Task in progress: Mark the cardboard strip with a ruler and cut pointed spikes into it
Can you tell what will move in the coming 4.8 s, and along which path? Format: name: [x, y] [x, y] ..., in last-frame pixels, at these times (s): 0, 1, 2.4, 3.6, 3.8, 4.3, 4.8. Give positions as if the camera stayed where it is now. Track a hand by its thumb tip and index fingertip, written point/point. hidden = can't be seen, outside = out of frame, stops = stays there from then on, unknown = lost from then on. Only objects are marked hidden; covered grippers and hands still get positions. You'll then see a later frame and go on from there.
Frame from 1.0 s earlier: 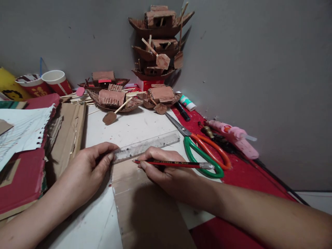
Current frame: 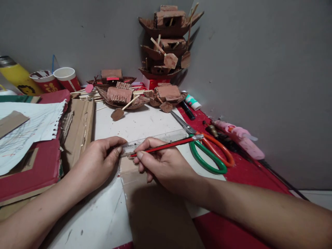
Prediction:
red and black pencil: [166, 146] [184, 143] [177, 149] [171, 155] [171, 155] [169, 156] [176, 150]
right hand: [137, 156]/[139, 156] [148, 150]/[150, 150] [146, 154]/[146, 156] [141, 158]/[142, 162] [141, 158]/[142, 162] [143, 158]/[144, 163] [146, 157]/[145, 158]

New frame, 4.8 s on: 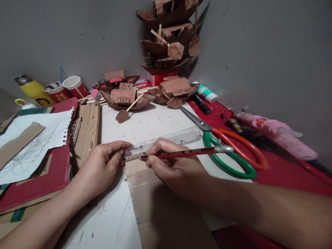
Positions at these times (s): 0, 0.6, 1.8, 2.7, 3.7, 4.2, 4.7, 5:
clear plastic ruler: [160, 140] [159, 140] [160, 140] [138, 93] [134, 127] [153, 132] [158, 125] [154, 125]
red and black pencil: [184, 153] [198, 142] [190, 145] [184, 156] [228, 113] [240, 86] [216, 121] [202, 134]
left hand: [126, 152]/[136, 150] [127, 150]/[135, 149] [128, 150]/[135, 149] [129, 144]/[125, 139] [76, 121]/[80, 117] [122, 147]/[126, 138] [144, 173]/[141, 169] [146, 171]/[144, 169]
right hand: [151, 161]/[150, 163] [157, 144]/[159, 147] [153, 153]/[156, 155] [151, 140]/[149, 134] [168, 105]/[174, 112] [184, 81]/[187, 78] [162, 114]/[158, 115] [152, 128]/[154, 133]

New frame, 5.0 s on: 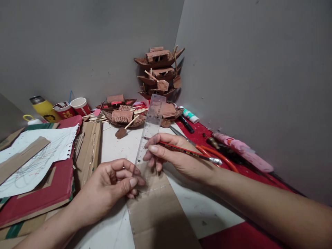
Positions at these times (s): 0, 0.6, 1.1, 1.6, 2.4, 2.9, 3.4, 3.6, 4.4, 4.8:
clear plastic ruler: [148, 142] [135, 160] [116, 145] [117, 137] [117, 164] [119, 165] [120, 154] [121, 155] [122, 158] [121, 158]
red and black pencil: [182, 149] [177, 167] [180, 157] [179, 154] [192, 157] [170, 152] [178, 155] stops
left hand: [142, 179]/[140, 178] [127, 156]/[129, 146] [103, 142]/[103, 143] unknown
right hand: [147, 144]/[149, 148] [145, 160]/[143, 167] [143, 157]/[146, 166] [146, 149]/[147, 158] [155, 143]/[142, 144] [149, 147]/[143, 157] [155, 148]/[149, 157] [155, 146]/[149, 154] [152, 149]/[147, 158] [152, 150]/[148, 159]

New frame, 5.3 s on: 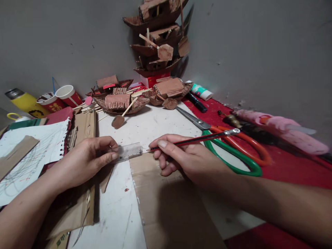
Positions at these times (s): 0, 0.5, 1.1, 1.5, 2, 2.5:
red and black pencil: [192, 140] [188, 144] [181, 148] [181, 150] [181, 147] [181, 147]
right hand: [154, 142]/[150, 151] [150, 153]/[147, 152] [152, 156]/[149, 158] stops

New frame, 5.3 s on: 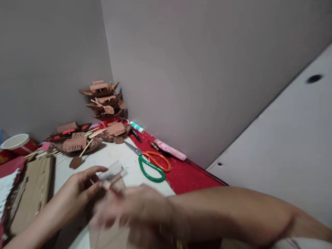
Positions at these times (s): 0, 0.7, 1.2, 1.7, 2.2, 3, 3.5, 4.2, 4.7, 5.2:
red and black pencil: [117, 193] [150, 166] [149, 167] [150, 167] [144, 173] [141, 173] [139, 177] stops
right hand: [115, 228]/[93, 209] [128, 161]/[122, 161] [125, 167]/[122, 165] [124, 170]/[125, 171] [121, 178]/[122, 181] [120, 178]/[120, 181] [119, 181]/[118, 184] stops

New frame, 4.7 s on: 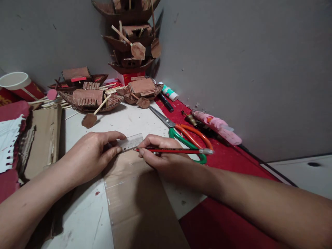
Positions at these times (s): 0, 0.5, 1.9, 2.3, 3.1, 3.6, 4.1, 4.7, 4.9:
clear plastic ruler: [124, 145] [125, 145] [138, 173] [97, 240] [90, 225] [129, 204] [135, 187] [135, 183] [136, 180]
red and black pencil: [173, 150] [174, 151] [237, 171] [164, 166] [190, 162] [202, 149] [228, 152] [218, 154] [219, 153]
left hand: [122, 148]/[127, 143] [122, 148]/[126, 142] outside/[97, 233] outside outside/[86, 239] [121, 227]/[116, 223] [131, 206]/[129, 192] [127, 201]/[129, 178] [127, 198]/[130, 176]
right hand: [141, 150]/[140, 155] [142, 151]/[141, 155] [189, 140]/[169, 153] [144, 160]/[139, 153] [165, 150]/[150, 139] [179, 131]/[159, 124] [201, 128]/[160, 133] [172, 138]/[164, 135] [173, 139]/[163, 134]

